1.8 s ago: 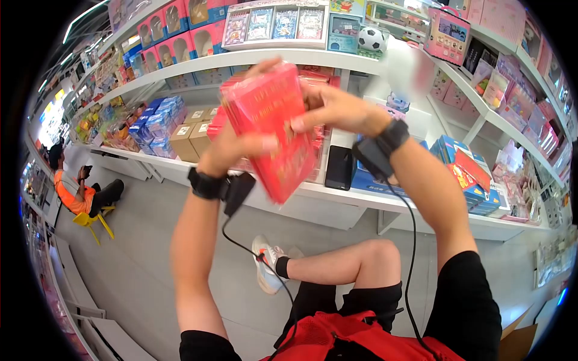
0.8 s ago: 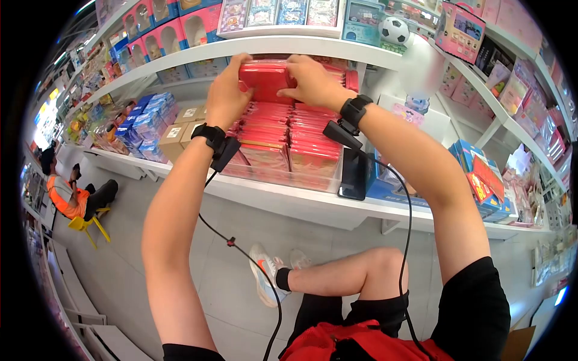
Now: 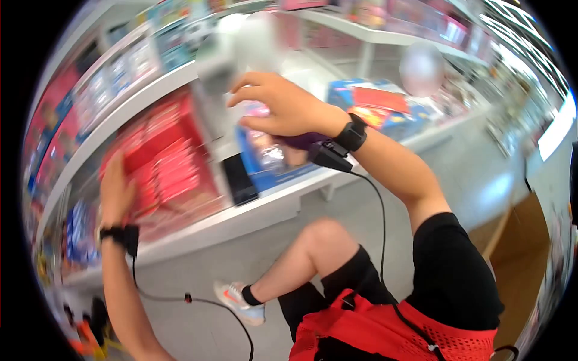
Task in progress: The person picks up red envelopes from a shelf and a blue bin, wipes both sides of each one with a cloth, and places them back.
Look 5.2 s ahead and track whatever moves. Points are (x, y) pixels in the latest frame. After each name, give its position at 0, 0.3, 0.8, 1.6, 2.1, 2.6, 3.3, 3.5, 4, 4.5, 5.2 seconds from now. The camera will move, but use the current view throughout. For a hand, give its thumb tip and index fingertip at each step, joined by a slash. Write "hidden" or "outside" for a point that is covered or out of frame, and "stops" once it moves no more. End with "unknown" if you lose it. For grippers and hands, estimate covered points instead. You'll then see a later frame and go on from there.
bunch of red envelopes with gold lettering: (377, 103) (365, 106) (369, 110) (285, 259) (195, 270) (131, 132) (109, 109) (107, 108) (109, 109) (115, 116) (132, 146)
left hand: (127, 175)/(120, 148) (141, 190)/(128, 165) (265, 254)/(257, 227) (226, 296)/(278, 231) (228, 336)/(177, 247) (93, 186)/(107, 159) (126, 167)/(117, 147) (128, 168)/(117, 146) (130, 169)/(120, 149) (127, 172)/(122, 152) (115, 156)/(99, 135)
right hand: (246, 117)/(235, 100) (372, 109)/(375, 82) (381, 136)/(380, 117) (336, 297)/(320, 302) (259, 322)/(165, 311) (122, 135)/(106, 113) (103, 96)/(111, 83) (103, 94)/(110, 82) (104, 95)/(110, 82) (109, 99)/(111, 86) (120, 154)/(120, 136)

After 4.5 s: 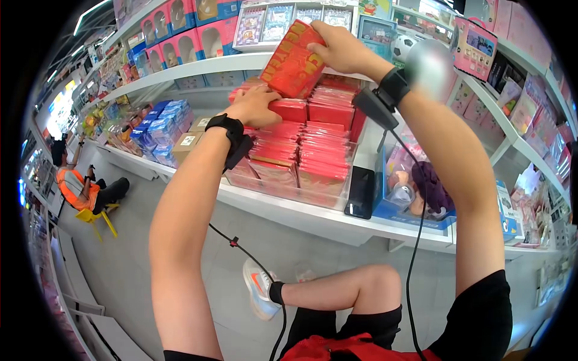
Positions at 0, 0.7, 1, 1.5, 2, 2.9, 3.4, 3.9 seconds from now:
bunch of red envelopes with gold lettering: (294, 60) (287, 97) hidden hidden hidden hidden hidden hidden
left hand: (277, 118)/(278, 96) (272, 95)/(267, 65) (284, 123)/(286, 80) (295, 151)/(284, 106) unknown
right hand: (309, 43)/(315, 32) (277, 97)/(282, 80) (280, 110)/(288, 81) (360, 178)/(354, 148) unknown

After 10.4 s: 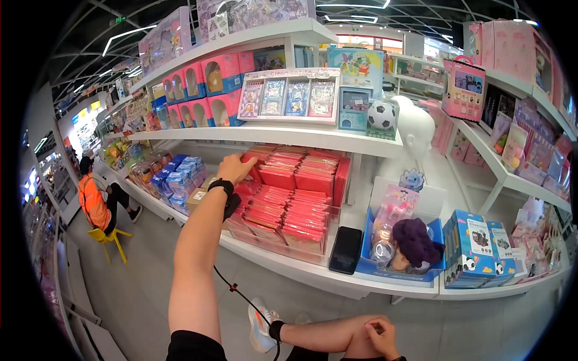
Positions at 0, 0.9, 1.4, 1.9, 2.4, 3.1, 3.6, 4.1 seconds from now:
stack of red envelope packs with cartoon print: (251, 165) (253, 161) (238, 157) (235, 161) (335, 229) (489, 260) (491, 259) (487, 263)
left hand: (258, 158)/(239, 155) (261, 158)/(240, 161) (240, 140)/(222, 131) (230, 143)/(210, 128) (342, 290)/(300, 189) (370, 360)/(375, 329) (340, 347)/(342, 332) (322, 350)/(323, 340)
right hand: (367, 324)/(367, 323) (369, 327)/(371, 326) (359, 327)/(362, 325) (295, 255)/(313, 216) (354, 263)/(376, 242) (494, 266)/(497, 272) (500, 262)/(498, 275) (485, 269)/(503, 256)

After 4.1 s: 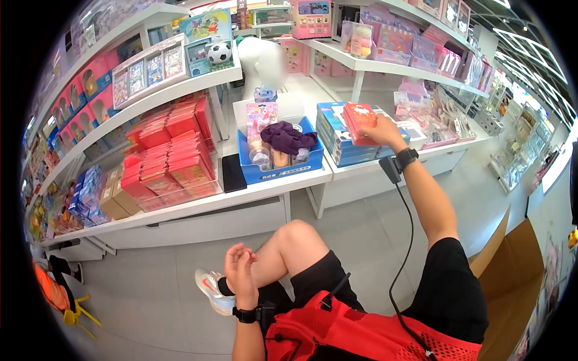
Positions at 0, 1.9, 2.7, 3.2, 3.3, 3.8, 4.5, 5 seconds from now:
red envelope pack with gold characters: (361, 119) (204, 306) (217, 296) (192, 319) (181, 324) (190, 331) (187, 328) (188, 335)
purple cloth: (288, 138) (302, 91) (200, 272) (185, 315) (197, 336) (194, 295) (205, 327) (216, 301)
left hand: (245, 251)/(242, 242) (236, 321)/(180, 289) (190, 315)/(188, 277) (186, 340)/(180, 313) (179, 347)/(174, 323) (180, 346)/(169, 323) (171, 336)/(179, 307) (188, 351)/(169, 316)
right hand: (359, 132)/(377, 119) (337, 22)/(318, 6) (183, 259)/(173, 238) (200, 322)/(188, 310) (210, 340)/(198, 332) (195, 298)/(180, 286) (215, 327)/(200, 322) (214, 299)/(203, 294)

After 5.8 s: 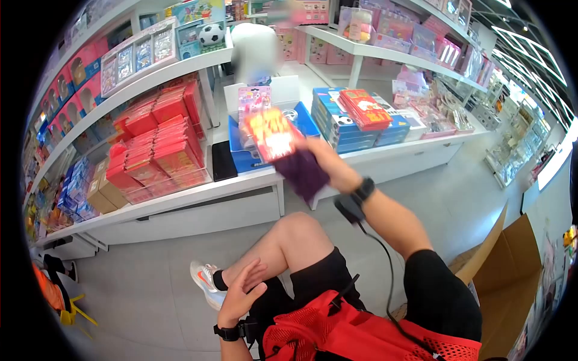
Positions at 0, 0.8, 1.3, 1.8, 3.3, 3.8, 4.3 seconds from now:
red envelope pack with gold characters: (274, 134) (283, 119) stops
red envelope pack with white cartoon figure: (367, 106) (367, 106) (361, 104) (362, 106) (333, 131) (180, 297) (208, 306)
purple cloth: (302, 173) (401, 124) (376, 135) (381, 139) (366, 205) (245, 311) (177, 286)
left hand: (266, 284)/(257, 257) (263, 284)/(261, 268) (264, 287)/(264, 273) (253, 287)/(254, 276) (269, 255)/(255, 211) (172, 307)/(184, 273) (186, 319)/(197, 291)
right hand: (297, 143)/(287, 152) (393, 107)/(400, 100) (362, 114)/(383, 102) (368, 117)/(386, 104) (367, 176)/(336, 145) (251, 315)/(229, 298) (198, 307)/(171, 287)

